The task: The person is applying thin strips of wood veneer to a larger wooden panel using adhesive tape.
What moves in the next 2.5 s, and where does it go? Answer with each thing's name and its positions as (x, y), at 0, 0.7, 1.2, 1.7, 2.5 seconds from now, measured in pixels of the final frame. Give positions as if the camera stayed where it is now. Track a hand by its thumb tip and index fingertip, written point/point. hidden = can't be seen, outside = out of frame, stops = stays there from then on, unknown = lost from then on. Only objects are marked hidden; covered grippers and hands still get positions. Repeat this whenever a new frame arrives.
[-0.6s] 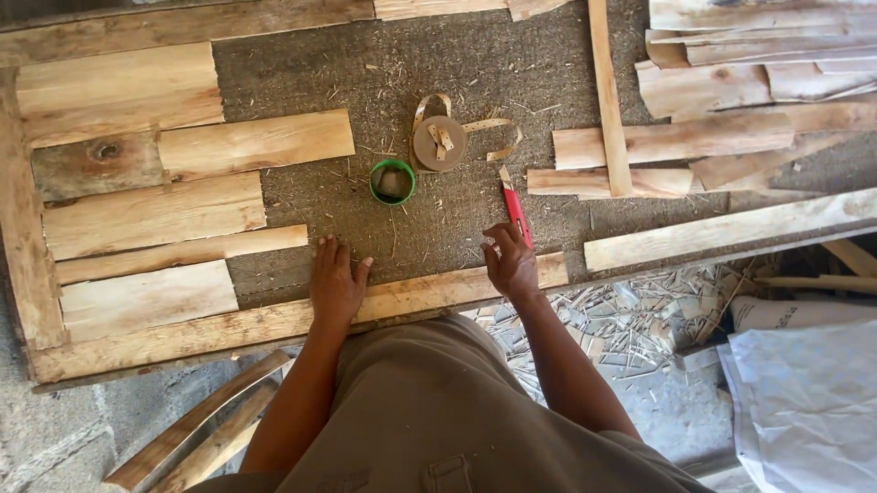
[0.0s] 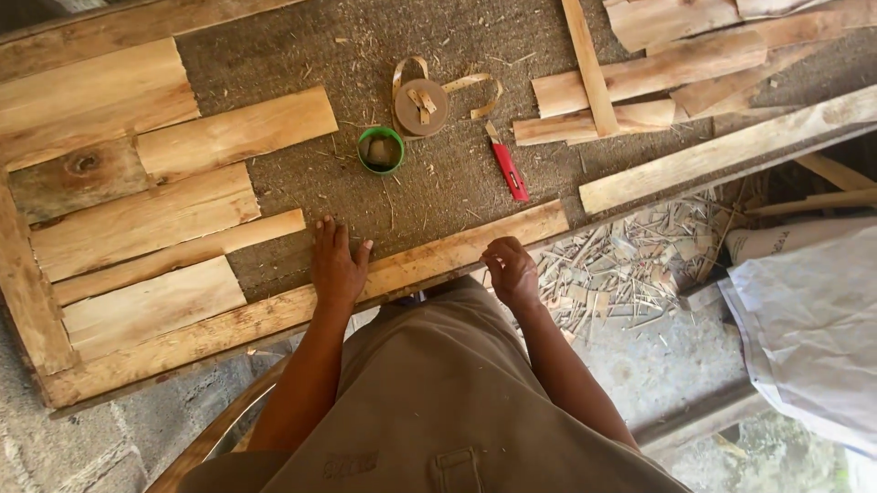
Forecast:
left hand: (368, 242)/(342, 225) (374, 234)/(340, 227) (391, 233)/(346, 228) (394, 232)/(343, 230) (400, 234)/(337, 240)
right hand: (485, 256)/(489, 254) (613, 148)/(623, 141) (636, 61)/(646, 49) (698, 27)/(717, 23) (717, 36)/(722, 33)

